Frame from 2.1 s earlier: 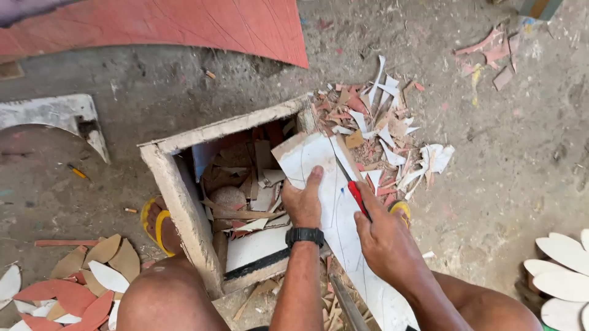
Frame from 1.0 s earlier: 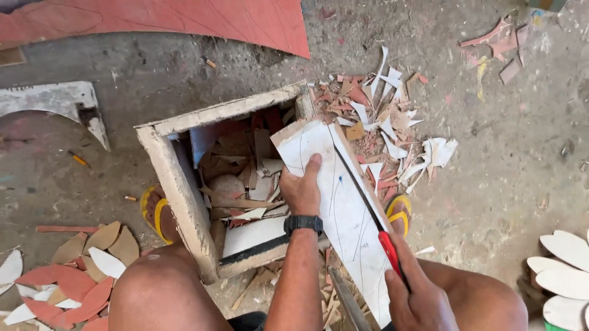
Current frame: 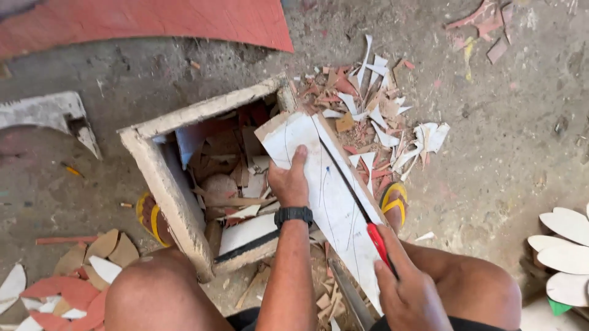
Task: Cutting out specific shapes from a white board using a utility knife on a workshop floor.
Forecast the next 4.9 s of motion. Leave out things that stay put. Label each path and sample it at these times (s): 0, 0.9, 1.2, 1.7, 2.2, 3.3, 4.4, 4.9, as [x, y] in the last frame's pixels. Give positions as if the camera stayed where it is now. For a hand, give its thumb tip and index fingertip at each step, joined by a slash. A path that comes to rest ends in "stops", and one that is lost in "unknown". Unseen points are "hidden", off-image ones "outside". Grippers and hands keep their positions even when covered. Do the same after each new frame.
red-handled saw knife: [370, 225] [358, 223] [333, 167] [333, 168] [331, 169] [354, 224] [325, 166] [347, 210]
left hand: [302, 148]/[289, 146] [303, 149]/[291, 148] [302, 148]/[291, 146] [310, 147]/[294, 148] [277, 151]/[248, 132] [329, 104]/[324, 108] stops
right hand: [380, 261]/[381, 225] [367, 265]/[367, 223] [335, 189]/[339, 161] [339, 192]/[337, 162] [336, 195]/[334, 164] [348, 223]/[351, 191] [328, 189]/[332, 160] [361, 252]/[365, 211]

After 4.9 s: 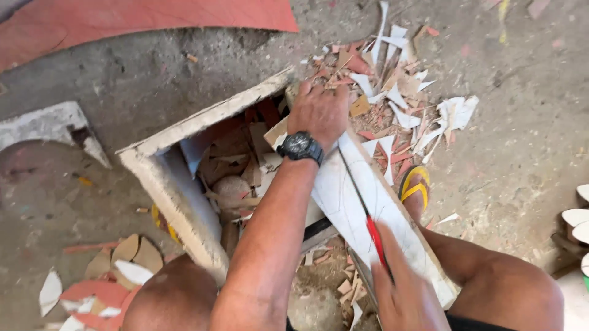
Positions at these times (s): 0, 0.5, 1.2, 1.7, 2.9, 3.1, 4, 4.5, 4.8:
red-handled saw knife: [369, 219] [343, 171] [366, 236] [348, 186] [342, 176] stops
left hand: [344, 95]/[340, 104] [351, 99]/[336, 102] [343, 98]/[342, 82] [343, 98]/[336, 99] [346, 97]/[336, 101] [350, 96]/[341, 104] [350, 93]/[340, 97] stops
right hand: [387, 266]/[390, 220] [346, 199]/[348, 165] [374, 277]/[376, 238] [352, 219]/[353, 182] [345, 204]/[348, 170] [346, 206]/[350, 172] unknown

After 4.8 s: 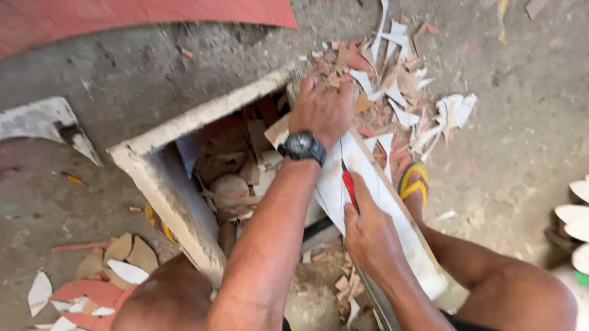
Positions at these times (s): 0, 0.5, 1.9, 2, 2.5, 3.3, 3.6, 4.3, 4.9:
white board with traced petal outlines: [357, 195] [364, 216] [370, 205] [365, 199] [368, 166] [381, 188] [368, 190] [379, 193] [377, 194]
red-handled saw knife: [347, 177] [347, 187] [351, 184] [349, 181] [338, 145] [349, 164] [346, 172] [346, 167] [392, 234]
left hand: [353, 94]/[343, 98] [297, 134]/[264, 132] [323, 145]/[305, 147] [315, 143]/[299, 146] [291, 120]/[278, 126] [306, 131]/[297, 137] [313, 138]/[284, 136] [320, 139]/[303, 133] [321, 139]/[301, 134]
right hand: [350, 207]/[352, 174] [351, 216]/[351, 178] [357, 213]/[358, 178] [355, 208]/[354, 172] [347, 181]/[341, 146] [354, 199]/[355, 162] [351, 196]/[343, 163] [350, 187]/[350, 154] [400, 269]/[392, 229]

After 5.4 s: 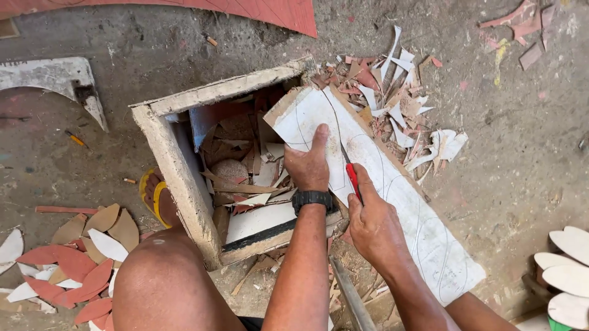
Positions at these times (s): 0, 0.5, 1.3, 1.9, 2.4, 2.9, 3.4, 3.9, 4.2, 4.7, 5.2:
white board with traced petal outlines: [370, 188] [367, 183] [381, 191] [376, 189] [375, 190] [376, 195] [372, 193] [372, 190] [377, 194] [379, 202] [373, 194]
red-handled saw knife: [350, 168] [375, 232] [345, 170] [351, 168] [354, 171] [379, 248] [352, 185] [355, 178] [356, 186] [353, 186] [372, 246]
left hand: [327, 115]/[297, 125] [323, 118]/[300, 122] [301, 149]/[256, 113] [306, 171]/[333, 127] [337, 138]/[330, 123] [318, 142]/[337, 124] [325, 148]/[329, 127] [310, 171]/[330, 125] [320, 167]/[332, 130] [327, 152]/[330, 134] [326, 157]/[334, 130]
right hand: [349, 193]/[354, 159] [369, 260]/[377, 220] [346, 200]/[346, 164] [354, 203]/[354, 166] [357, 208]/[357, 174] [385, 281]/[388, 239] [352, 221]/[358, 182] [363, 204]/[368, 169] [363, 210]/[366, 175] [357, 205]/[360, 175] [378, 281]/[375, 241]

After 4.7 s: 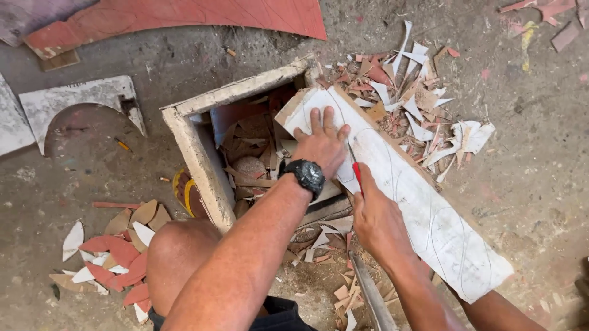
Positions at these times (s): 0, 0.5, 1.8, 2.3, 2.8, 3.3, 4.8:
white board with traced petal outlines: [389, 187] [382, 179] [382, 176] [389, 183] [388, 184] [383, 179] [386, 167]
red-handled saw knife: [356, 167] [378, 225] [382, 226] [363, 191] [359, 179] [355, 173] [361, 169]
left hand: [336, 140]/[338, 123] [335, 145]/[342, 119] [338, 144]/[343, 116] [329, 167]/[343, 121] [326, 167]/[340, 121] [327, 172]/[341, 118] [334, 169]/[344, 115]
right hand: [360, 184]/[364, 157] [383, 257]/[381, 221] [384, 268]/[393, 229] [355, 207]/[359, 173] [358, 202]/[359, 168] [359, 203]/[358, 168] [366, 199]/[368, 167]

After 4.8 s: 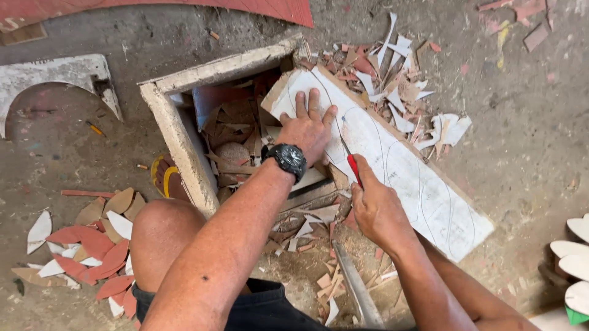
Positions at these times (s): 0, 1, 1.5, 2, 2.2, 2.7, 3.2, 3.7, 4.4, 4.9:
white board with traced petal outlines: [374, 160] [367, 155] [371, 167] [374, 165] [372, 166] [385, 169] [380, 165] [373, 158] [368, 156] [368, 164]
red-handled saw knife: [351, 159] [359, 178] [383, 241] [359, 183] [379, 234] [350, 166] [353, 167] [351, 163] [349, 166] [366, 210]
left hand: [322, 161]/[333, 108] [303, 127]/[331, 108] [312, 132]/[330, 107] [315, 152]/[326, 111] [316, 158]/[327, 113] [318, 161]/[329, 112] [320, 149]/[331, 111] [313, 147]/[329, 110] [302, 129]/[329, 108] [309, 132]/[331, 109]
right hand: [355, 188]/[357, 157] [366, 215]/[363, 188] [389, 261]/[387, 227] [359, 214]/[359, 178] [376, 241]/[376, 206] [354, 200]/[355, 165] [355, 195]/[358, 165] [357, 197]/[357, 168] [350, 190]/[348, 167] [371, 238]/[373, 203]

